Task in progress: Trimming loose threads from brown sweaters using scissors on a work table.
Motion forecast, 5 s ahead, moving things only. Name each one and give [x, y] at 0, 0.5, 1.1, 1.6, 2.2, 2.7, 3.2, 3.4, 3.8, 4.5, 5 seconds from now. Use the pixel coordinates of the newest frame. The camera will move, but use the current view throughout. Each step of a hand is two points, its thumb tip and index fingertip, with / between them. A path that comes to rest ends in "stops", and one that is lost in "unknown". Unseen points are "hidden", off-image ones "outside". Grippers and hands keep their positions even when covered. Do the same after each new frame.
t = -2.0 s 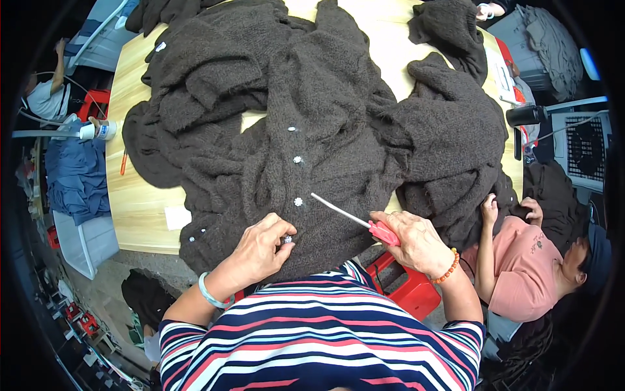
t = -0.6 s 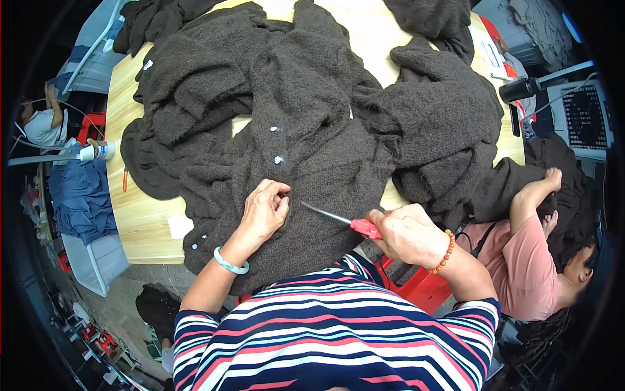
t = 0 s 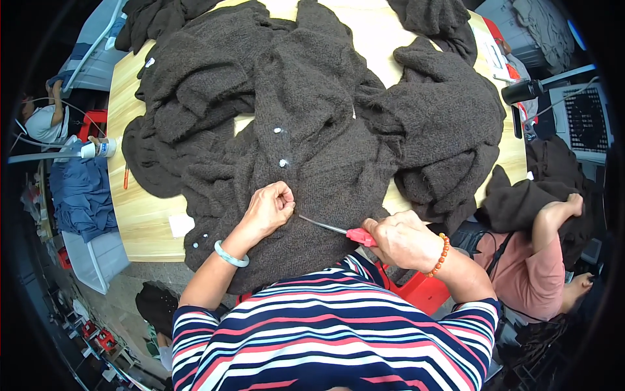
red-handled tool with long metal tip: [349, 233] [352, 191] [338, 183] [337, 195] [343, 177] [331, 165] [331, 173] [337, 181] [343, 192] [341, 161] [334, 162]
brown buttoned sweater: [314, 139] [311, 134] [310, 132] [310, 133] [311, 126] stops
left hand: [292, 204]/[287, 201] [286, 162]/[284, 150] [283, 169]/[283, 157] [286, 173]/[284, 154] [283, 132]/[280, 120] [273, 147]/[274, 140] [272, 162]/[266, 141] [277, 168]/[272, 146] [287, 175]/[285, 168] [292, 140]/[286, 136] [287, 145]/[283, 145]
right hand: [374, 241]/[373, 226] [368, 208]/[369, 193] [356, 199]/[362, 187] [354, 209]/[358, 196] [359, 193]/[362, 178] [346, 181]/[353, 170] [345, 187]/[350, 175] [353, 193]/[358, 180] [360, 206]/[365, 194] [354, 175]/[363, 166] [350, 173]/[360, 166]

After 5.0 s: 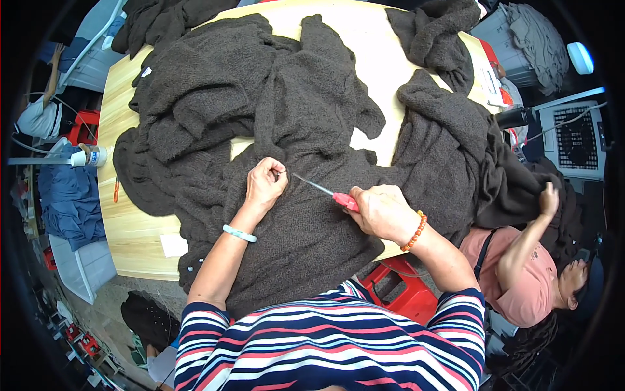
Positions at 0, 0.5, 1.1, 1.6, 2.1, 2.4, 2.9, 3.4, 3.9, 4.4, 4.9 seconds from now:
red-handled tool with long metal tip: [334, 195] [327, 224] [337, 233] [341, 237] [330, 248] [332, 227] [340, 225] [344, 218] [328, 232] [330, 150] [328, 144]
brown buttoned sweater: [306, 154] [302, 157] [301, 164] [305, 162] [307, 163] [306, 163] [310, 162] [304, 161] [294, 150] [260, 125] [260, 101]
left hand: [285, 172]/[281, 172] [277, 177]/[273, 172] [278, 227]/[281, 218] [291, 189]/[289, 183] [268, 210]/[272, 202] [272, 205]/[273, 195] [288, 195]/[280, 188] [295, 219]/[300, 203] [250, 221]/[245, 208] [104, 117]/[104, 108] [234, 160]/[239, 133]
right hand: [350, 207]/[359, 200] [345, 236]/[351, 223] [353, 248]/[355, 234] [360, 248]/[367, 236] [350, 255]/[356, 242] [347, 240]/[350, 226] [354, 241]/[361, 228] [362, 231]/[369, 220] [350, 243]/[351, 229] [334, 174]/[339, 154] [332, 169]/[336, 145]

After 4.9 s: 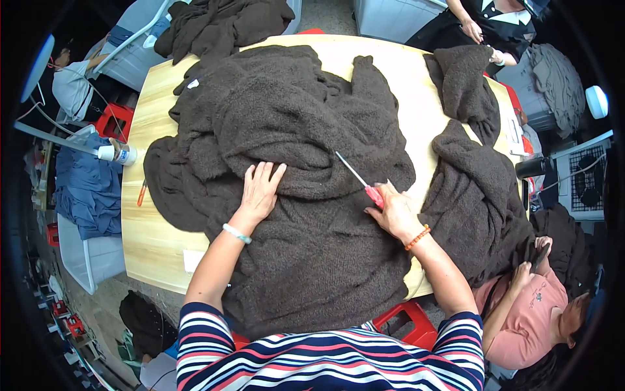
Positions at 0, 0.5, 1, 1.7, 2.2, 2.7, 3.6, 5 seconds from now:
red-handled tool with long metal tip: [367, 188] [360, 149] [309, 114] [432, 259] [467, 303] [468, 293] [473, 285] [473, 294]
brown buttoned sweater: [308, 137] [321, 163] [285, 190] [329, 199] [331, 200] [328, 198] [320, 196] [322, 187]
left hand: [273, 190]/[283, 165] [290, 212]/[302, 214] [199, 265]/[200, 253] [290, 235]/[289, 223] [293, 242]/[290, 233] [292, 242]/[288, 233] [291, 240]/[288, 230] [286, 234]/[283, 226]
right hand: [368, 212]/[375, 189] [376, 176]/[373, 156] [338, 153]/[340, 115] [425, 278]/[437, 265] [459, 316]/[465, 315] [462, 306]/[467, 308] [467, 298]/[470, 299] [463, 304]/[466, 309]

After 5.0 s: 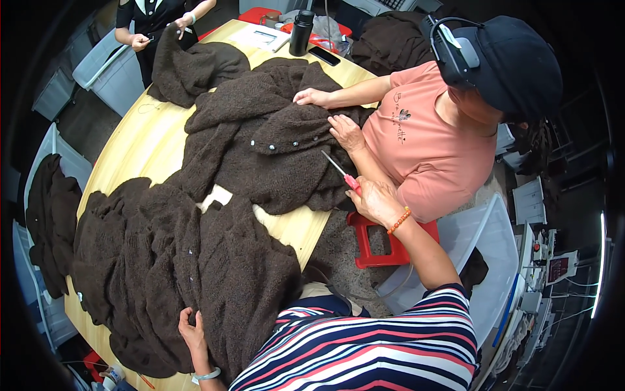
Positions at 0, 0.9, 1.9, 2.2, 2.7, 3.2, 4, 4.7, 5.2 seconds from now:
red-handled tool with long metal tip: [347, 177] [278, 307] [250, 308] [250, 306] [246, 284] [242, 293] [195, 221] [245, 275] [246, 284]
brown buttoned sweater: [176, 264] [171, 298] [165, 292] [165, 293] [165, 300] [164, 305] [169, 303] [170, 295] [166, 295]
left hand: [197, 312]/[191, 310] [218, 325]/[213, 324] [216, 325]/[214, 317] [212, 324]/[207, 314] [194, 297]/[188, 293] [201, 305]/[198, 300] [228, 343]/[221, 339] [211, 292]/[210, 291] [209, 301]/[207, 298]
right hand: [349, 193]/[361, 190] [296, 309]/[286, 298] [270, 306]/[262, 292] [270, 303]/[258, 292] [264, 287]/[255, 275] [263, 295]/[253, 280] [209, 229]/[204, 217] [262, 279]/[258, 266] [261, 283]/[259, 272]

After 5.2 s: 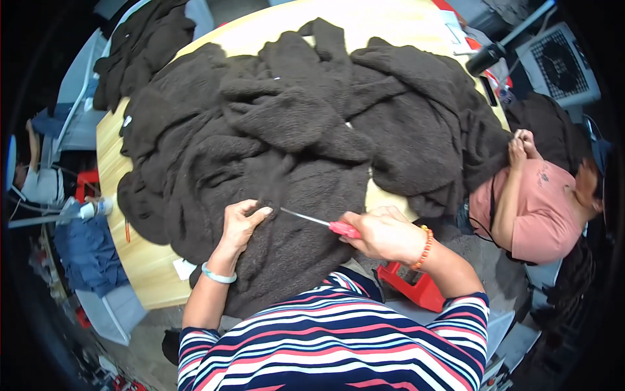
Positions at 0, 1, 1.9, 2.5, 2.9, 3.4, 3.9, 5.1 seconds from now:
red-handled tool with long metal tip: [330, 226] [324, 227] [333, 240] [340, 219] [323, 258] [300, 276] [307, 249] [439, 160]
brown buttoned sweater: [229, 176] [225, 183] [228, 191] [232, 185] [234, 186] [237, 196] [222, 174] [381, 62]
left hand: [268, 211]/[268, 207] [264, 211]/[265, 205] [266, 227]/[266, 223] [266, 199]/[268, 195] [268, 218]/[267, 221] [239, 266]/[245, 259] [196, 234]/[192, 228] [258, 109]/[250, 44]
right hand: [347, 235]/[351, 224] [344, 239]/[342, 223] [352, 251]/[348, 235] [354, 236]/[349, 220] [342, 266]/[339, 251] [327, 280]/[318, 266] [322, 261]/[313, 246] [466, 107]/[469, 85]

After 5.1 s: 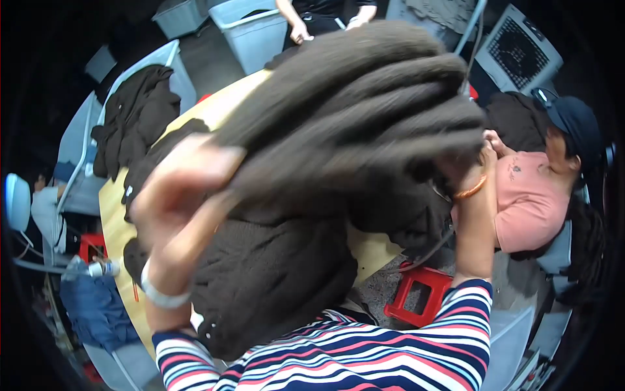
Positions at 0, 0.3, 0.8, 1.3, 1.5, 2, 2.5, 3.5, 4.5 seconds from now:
red-handled tool with long metal tip: [408, 193] [424, 177] [356, 197] [313, 238] [313, 275] [306, 268] [298, 256] [280, 255] [288, 257]
brown buttoned sweater: [342, 117] [395, 112] stops
brown buttoned sweater: [276, 165] [278, 163] [265, 214] [258, 216] [260, 223] stops
left hand: [227, 187]/[216, 143] [284, 211]/[280, 172] [229, 333]/[230, 320] [250, 260]/[242, 246] [260, 272]/[260, 265] [255, 283]/[252, 282] [257, 255]/[250, 252] [231, 253]/[226, 247] [246, 263]/[232, 257]
right hand: [422, 137]/[422, 116] [423, 189]/[426, 173] [364, 213]/[360, 193] [327, 250]/[313, 231] [330, 280]/[318, 265] [327, 275]/[313, 260] [319, 260]/[312, 247] [298, 261]/[296, 250] [306, 261]/[300, 248]

